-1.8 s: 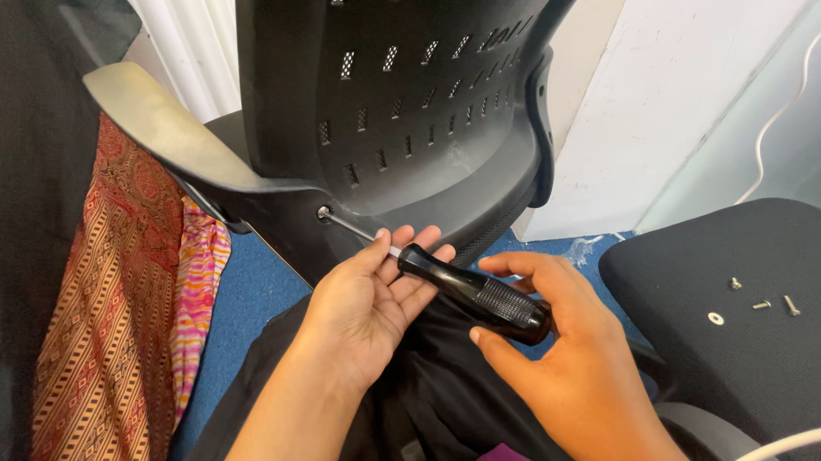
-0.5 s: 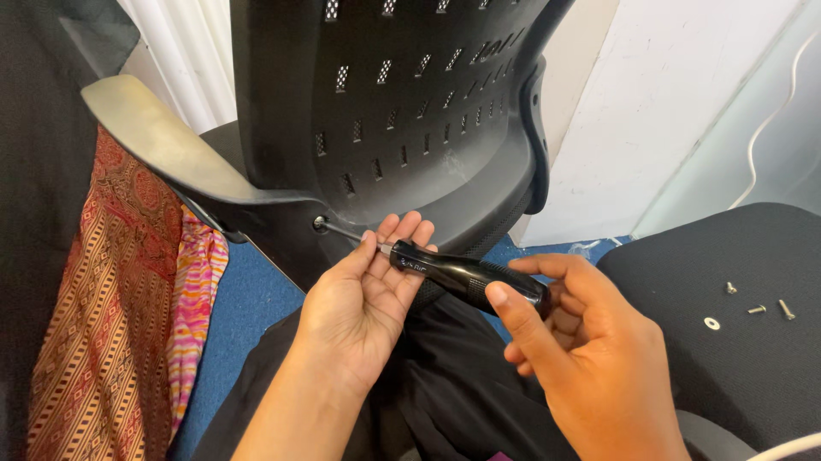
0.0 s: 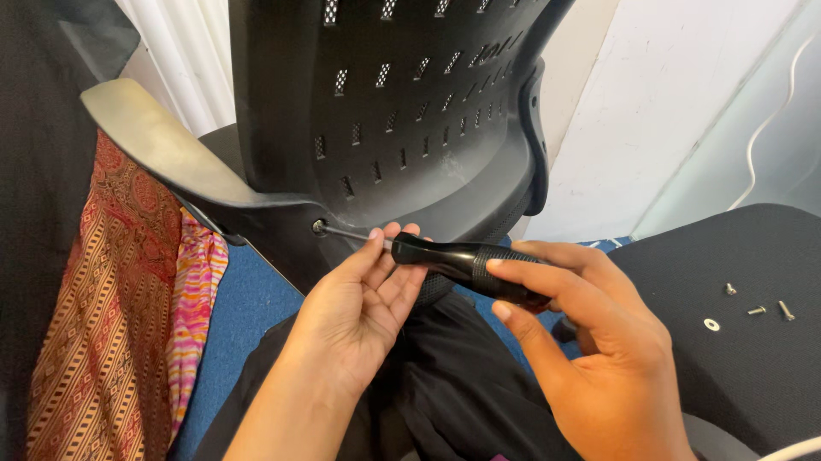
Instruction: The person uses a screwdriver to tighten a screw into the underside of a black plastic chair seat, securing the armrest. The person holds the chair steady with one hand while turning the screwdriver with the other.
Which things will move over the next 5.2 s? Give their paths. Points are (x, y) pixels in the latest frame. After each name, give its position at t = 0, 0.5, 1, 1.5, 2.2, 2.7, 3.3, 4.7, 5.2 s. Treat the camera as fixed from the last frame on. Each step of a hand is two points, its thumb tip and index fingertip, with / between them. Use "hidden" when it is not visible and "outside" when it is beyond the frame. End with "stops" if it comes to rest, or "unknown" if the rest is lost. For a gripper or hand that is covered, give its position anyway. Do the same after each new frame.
black-handled screwdriver: (449, 259) (449, 269) (448, 270) (449, 262) (450, 257) (450, 245) (448, 232) (445, 265) (450, 264)
left hand: (373, 234)/(393, 234) (365, 236)/(392, 225) (366, 235)/(391, 233) (369, 233)/(395, 229) (379, 233)/(396, 225) (378, 219)/(397, 223) (367, 216)/(393, 209) (374, 226)/(413, 215) (383, 221)/(425, 231)
right hand: (496, 309)/(502, 260) (503, 302)/(518, 276) (497, 321)/(478, 290) (502, 304)/(513, 258) (511, 266)/(511, 251) (502, 282)/(497, 238) (499, 261)/(501, 208) (484, 289)/(489, 239) (481, 297)/(486, 248)

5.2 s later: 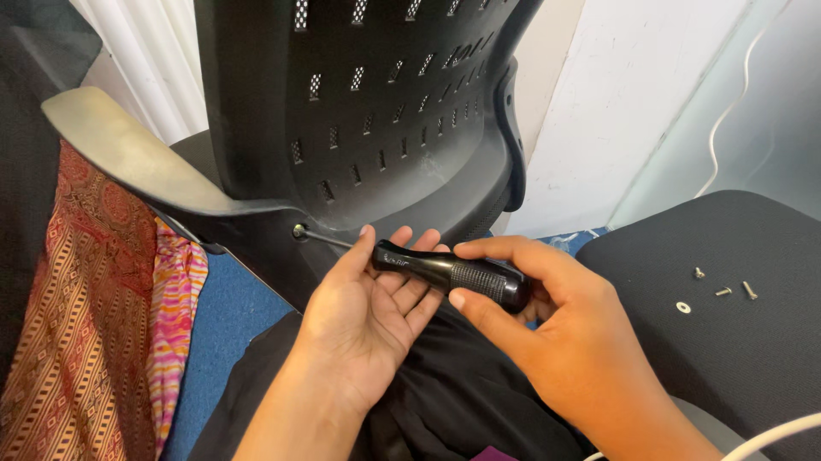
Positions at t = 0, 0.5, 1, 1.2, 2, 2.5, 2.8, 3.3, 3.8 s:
black-handled screwdriver: (431, 268) (426, 266) (428, 270) (429, 273) (425, 276) (421, 291) (421, 297) (416, 306) (416, 297)
left hand: (361, 227)/(405, 236) (353, 232)/(391, 225) (354, 228)/(408, 227) (357, 224)/(407, 224) (352, 238)/(396, 226) (342, 242)/(389, 229) (344, 241)/(391, 229) (345, 236)/(385, 231) (343, 233)/(384, 224)
right hand: (462, 300)/(465, 251) (461, 297)/(472, 242) (459, 305)/(449, 262) (455, 318)/(450, 245) (460, 313)/(461, 268) (486, 279)/(469, 294) (470, 297)/(449, 327) (437, 363)/(440, 293) (444, 316)/(440, 326)

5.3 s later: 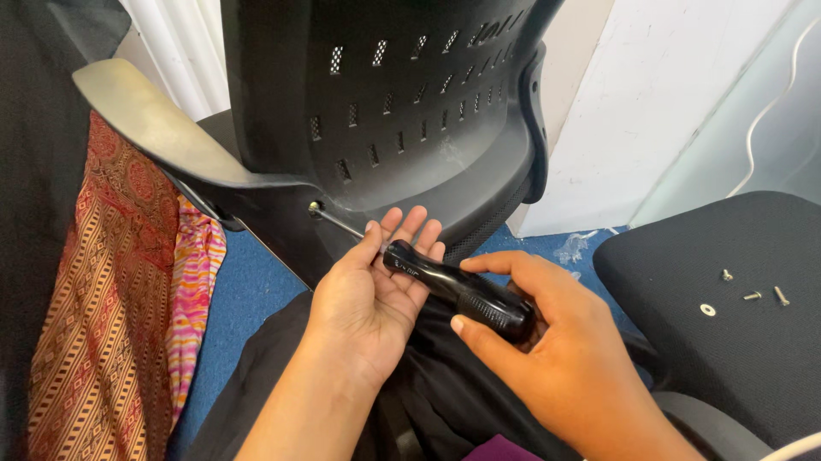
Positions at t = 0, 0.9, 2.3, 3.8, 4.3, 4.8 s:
black-handled screwdriver: (439, 279) (438, 275) (441, 278) (444, 273) (445, 262) (444, 264)
right hand: (463, 327)/(473, 269) (470, 327)/(481, 262) (478, 298)/(466, 303) (474, 326)/(477, 259) (491, 300)/(492, 262) (506, 277)/(503, 266)

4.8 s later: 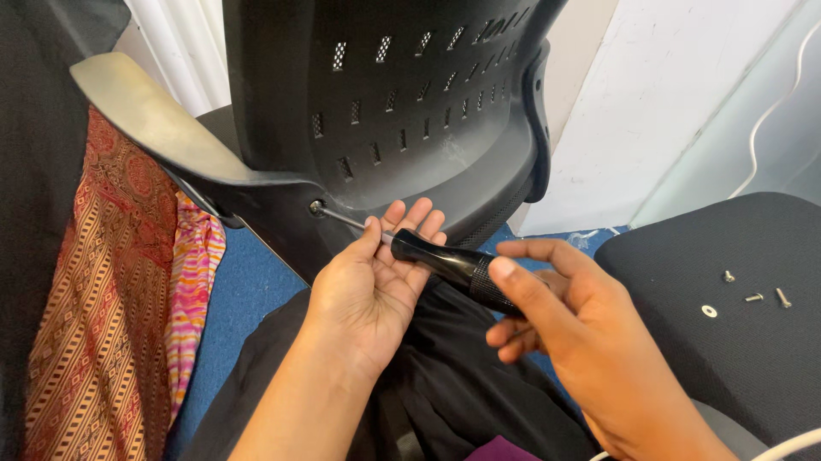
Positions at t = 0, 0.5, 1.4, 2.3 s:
right hand: (510, 276)/(506, 264) (491, 313)/(485, 259) (493, 317)/(485, 249) (489, 326)/(490, 264)

